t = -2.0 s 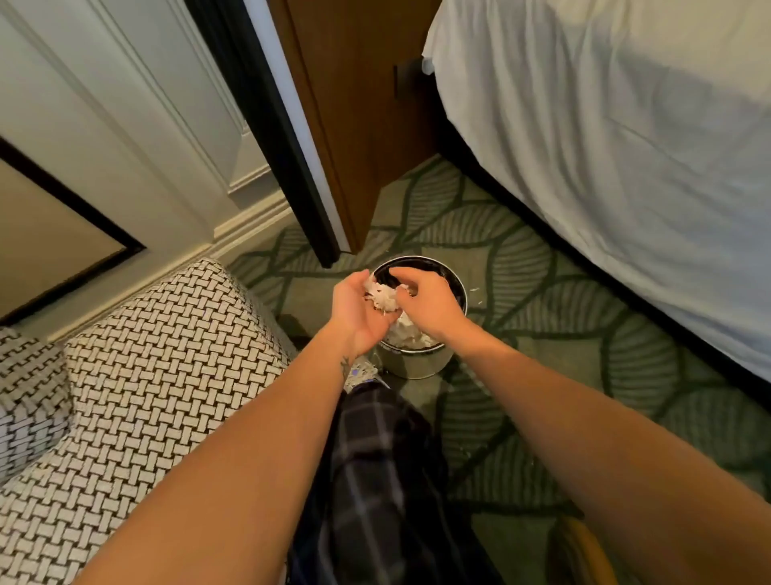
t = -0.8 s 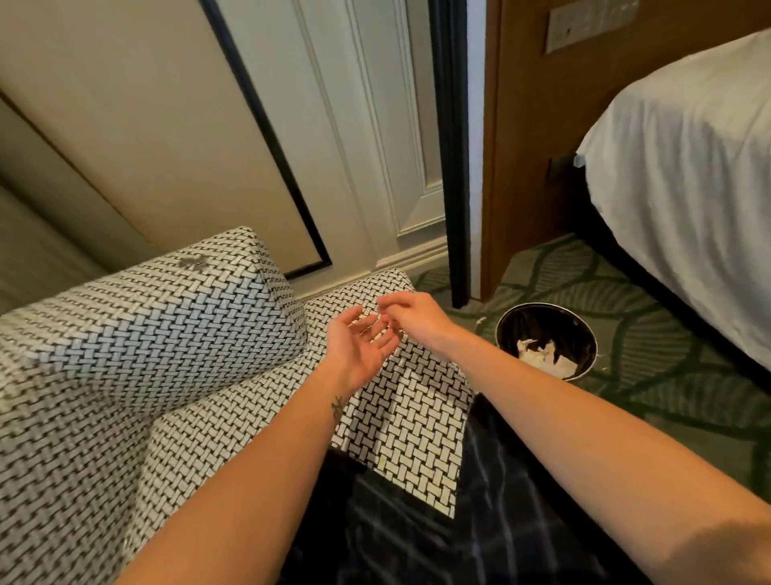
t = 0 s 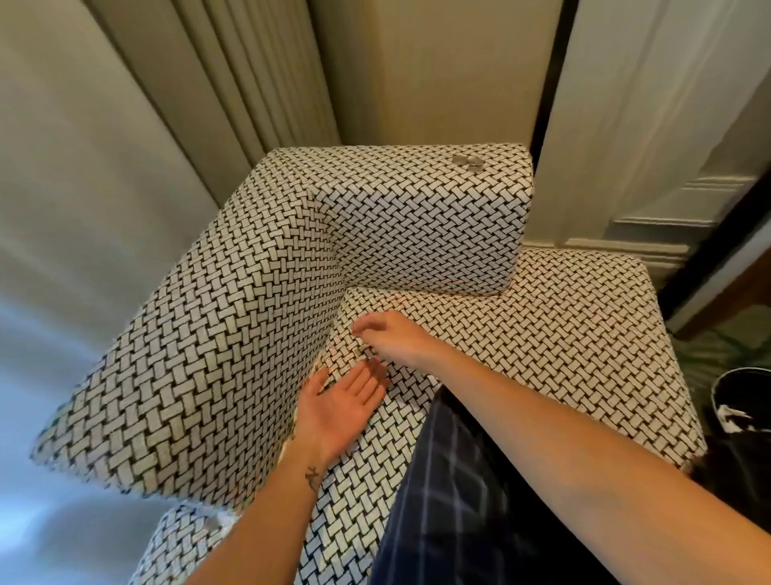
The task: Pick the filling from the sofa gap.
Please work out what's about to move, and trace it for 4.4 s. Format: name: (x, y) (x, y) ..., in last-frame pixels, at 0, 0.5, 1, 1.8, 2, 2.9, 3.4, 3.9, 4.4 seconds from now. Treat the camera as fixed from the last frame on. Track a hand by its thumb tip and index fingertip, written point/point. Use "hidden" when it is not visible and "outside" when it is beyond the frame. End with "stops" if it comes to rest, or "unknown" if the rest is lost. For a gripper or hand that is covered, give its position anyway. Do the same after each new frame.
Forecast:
bunch of white filling scraps: hidden hidden (318, 360) (318, 360) (317, 357) (316, 358) (318, 359) (326, 363) (342, 395)
left hand: (332, 364)/(368, 370) (314, 380)/(357, 381) (305, 381)/(358, 381) (304, 387)/(356, 392) (304, 389)/(357, 393) (309, 386)/(358, 390) (309, 388)/(358, 391) (306, 389)/(353, 394) (314, 392)/(349, 393)
right hand: (360, 340)/(348, 331) (329, 367)/(325, 346) (310, 372)/(325, 341) (308, 376)/(321, 350) (308, 374)/(318, 351) (306, 368)/(318, 358) (316, 366)/(320, 359) (326, 380)/(325, 366) (320, 370)/(312, 372)

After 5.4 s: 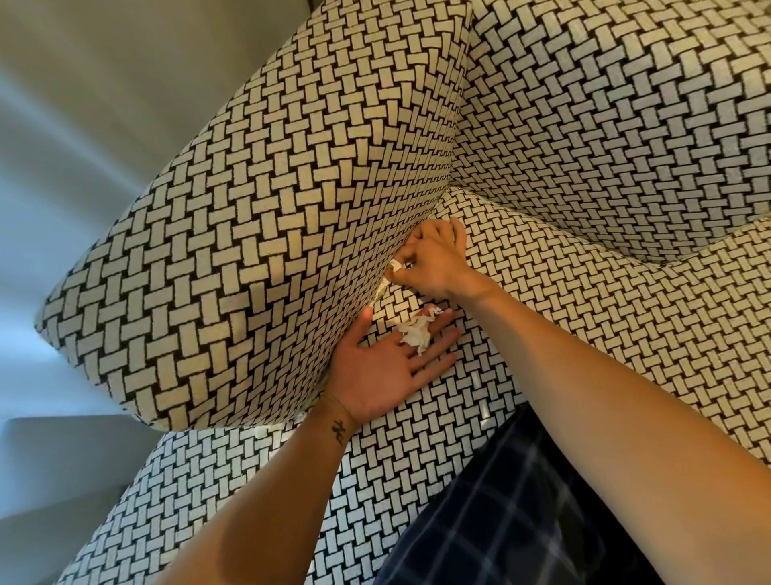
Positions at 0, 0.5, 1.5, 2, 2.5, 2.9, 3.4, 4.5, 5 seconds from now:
bunch of white filling scraps: (417, 330) (417, 330) (409, 329) (408, 325) (406, 328) (406, 329) (407, 341) (434, 324) (573, 192)
small silver coin: hidden hidden hidden hidden hidden hidden hidden (453, 316) (626, 185)
left hand: (383, 313)/(436, 330) (381, 312)/(434, 329) (406, 331)/(435, 321) (395, 329)/(432, 324) (398, 323)/(435, 323) (399, 328)/(433, 324) (406, 350)/(421, 324) (440, 334)/(457, 325) (595, 203)/(600, 195)
right hand: (380, 270)/(390, 270) (390, 260)/(391, 265) (394, 333)/(380, 289) (396, 278)/(390, 274) (374, 305)/(382, 280) (374, 293)/(378, 278) (403, 294)/(402, 291) (468, 310)/(453, 307) (632, 197)/(610, 174)

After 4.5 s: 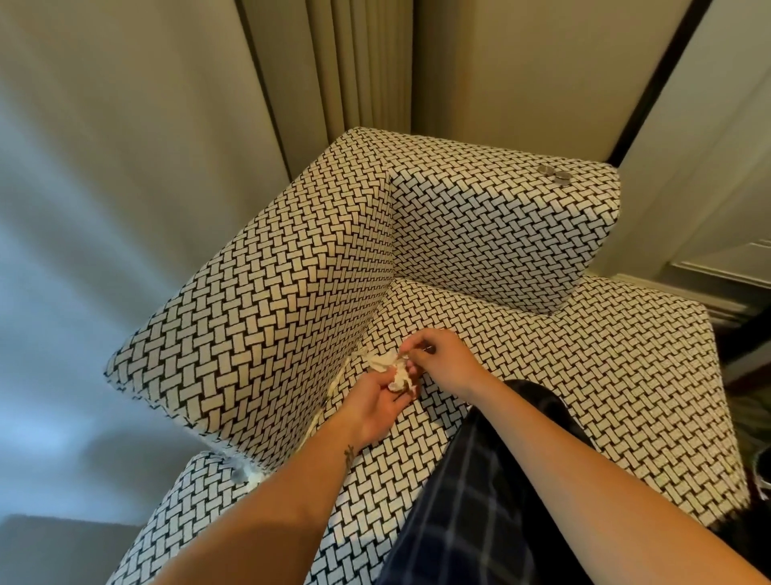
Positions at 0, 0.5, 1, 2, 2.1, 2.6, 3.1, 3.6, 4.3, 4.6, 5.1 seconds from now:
bunch of white filling scraps: (393, 370) (464, 264) (518, 162) (521, 204) (522, 222) (422, 326) (344, 429) (350, 426) (352, 421) (361, 427) (356, 433)
small silver coin: (405, 358) (483, 254) (564, 149) hidden hidden hidden hidden hidden hidden hidden hidden
left hand: (398, 376)/(411, 369) (476, 268)/(480, 265) (524, 163)/(532, 160) (532, 207)/(539, 200) (537, 227)/(541, 218) (433, 316)/(435, 305) (338, 412)/(361, 405) (342, 405)/(359, 398) (329, 401)/(364, 404) (332, 390)/(379, 405) (337, 390)/(380, 402)
right hand: (414, 352)/(404, 351) (488, 260)/(475, 250) (573, 156)/(562, 133) (560, 196)/(555, 165) (547, 208)/(539, 176) (431, 323)/(414, 304) (382, 384)/(369, 371) (360, 384)/(355, 360) (347, 376)/(350, 351) (333, 383)/(350, 354) (333, 377)/(349, 359)

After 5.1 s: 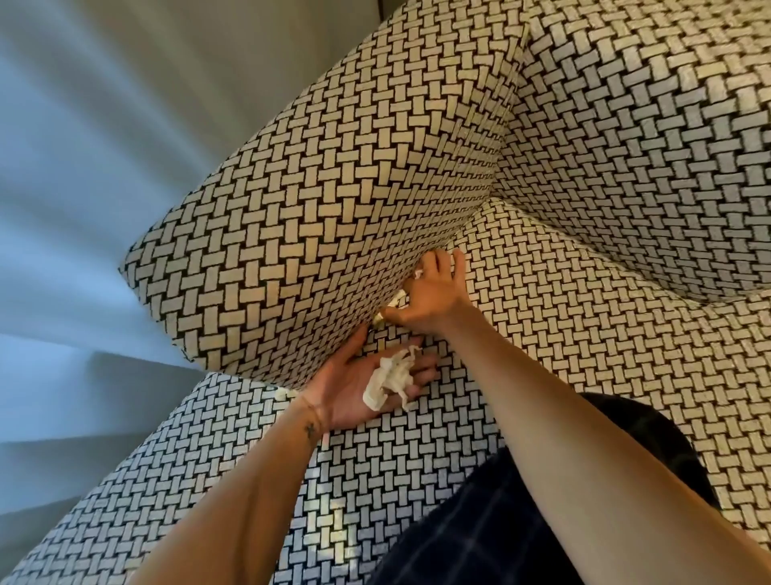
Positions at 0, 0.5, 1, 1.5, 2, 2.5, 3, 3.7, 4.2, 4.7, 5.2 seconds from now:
bunch of white filling scraps: (390, 379) (391, 376) (390, 375) (390, 375) (389, 377) (391, 376) (390, 374) (386, 380) (372, 389) (376, 383) (376, 383)
left hand: (380, 328)/(427, 350) (373, 329)/(426, 353) (385, 335)/(429, 359) (382, 335)/(427, 352) (382, 337)/(423, 356) (384, 340)/(423, 361) (383, 337)/(426, 357) (369, 344)/(413, 365) (367, 342)/(408, 361) (377, 361)/(405, 362) (383, 363)/(408, 368)
right hand: (382, 307)/(407, 288) (385, 304)/(396, 299) (400, 314)/(394, 307) (410, 327)/(399, 307) (406, 321)/(394, 317) (428, 320)/(411, 330) (421, 331)/(417, 330) (379, 325)/(380, 323) (357, 388)/(355, 377) (383, 323)/(371, 319) (369, 329)/(399, 308)

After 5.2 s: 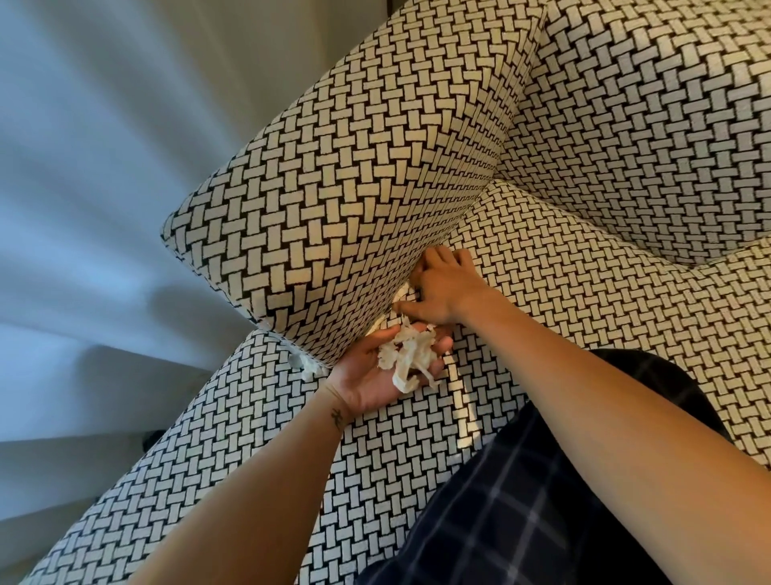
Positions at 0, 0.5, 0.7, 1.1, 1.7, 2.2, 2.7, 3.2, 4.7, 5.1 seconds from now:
bunch of white filling scraps: (408, 355) (409, 356) (408, 356) (409, 356) (407, 355) (403, 360) (402, 358) (396, 345) (393, 355) (387, 357)
left hand: (415, 334)/(437, 338) (412, 334)/(437, 337) (410, 336)/(437, 333) (410, 337)/(443, 340) (403, 336)/(436, 337) (416, 333)/(438, 330) (406, 329)/(429, 321) (388, 334)/(410, 326) (387, 345)/(405, 339) (386, 337)/(402, 329)
right hand: (394, 304)/(417, 286) (381, 312)/(417, 275) (386, 306)/(413, 290) (387, 304)/(405, 296) (407, 309)/(413, 290) (411, 352)/(406, 318) (408, 339)/(399, 303) (403, 395)/(413, 306) (410, 320)/(397, 318) (407, 303)/(402, 295)

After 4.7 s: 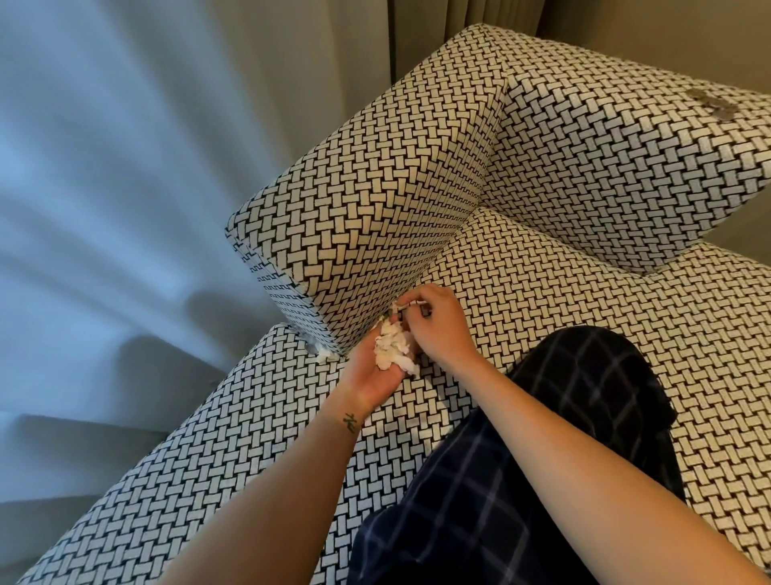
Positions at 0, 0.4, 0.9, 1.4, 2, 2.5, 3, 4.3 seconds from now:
bunch of white filling scraps: (394, 345) (389, 346) (383, 354) (385, 355) (391, 354) (398, 347) (409, 340) (404, 342)
left hand: (389, 335)/(404, 333) (388, 328)/(402, 323) (382, 330)/(396, 326) (385, 331)/(398, 326) (387, 329)/(408, 325) (393, 327)/(415, 322) (403, 320)/(414, 311) (413, 316)/(424, 320)
right hand: (408, 307)/(397, 306) (406, 300)/(402, 296) (387, 309)/(393, 307) (402, 303)/(405, 304) (434, 294)/(431, 293) (452, 289)/(447, 290) (422, 332)/(420, 328) (393, 298)/(397, 296)

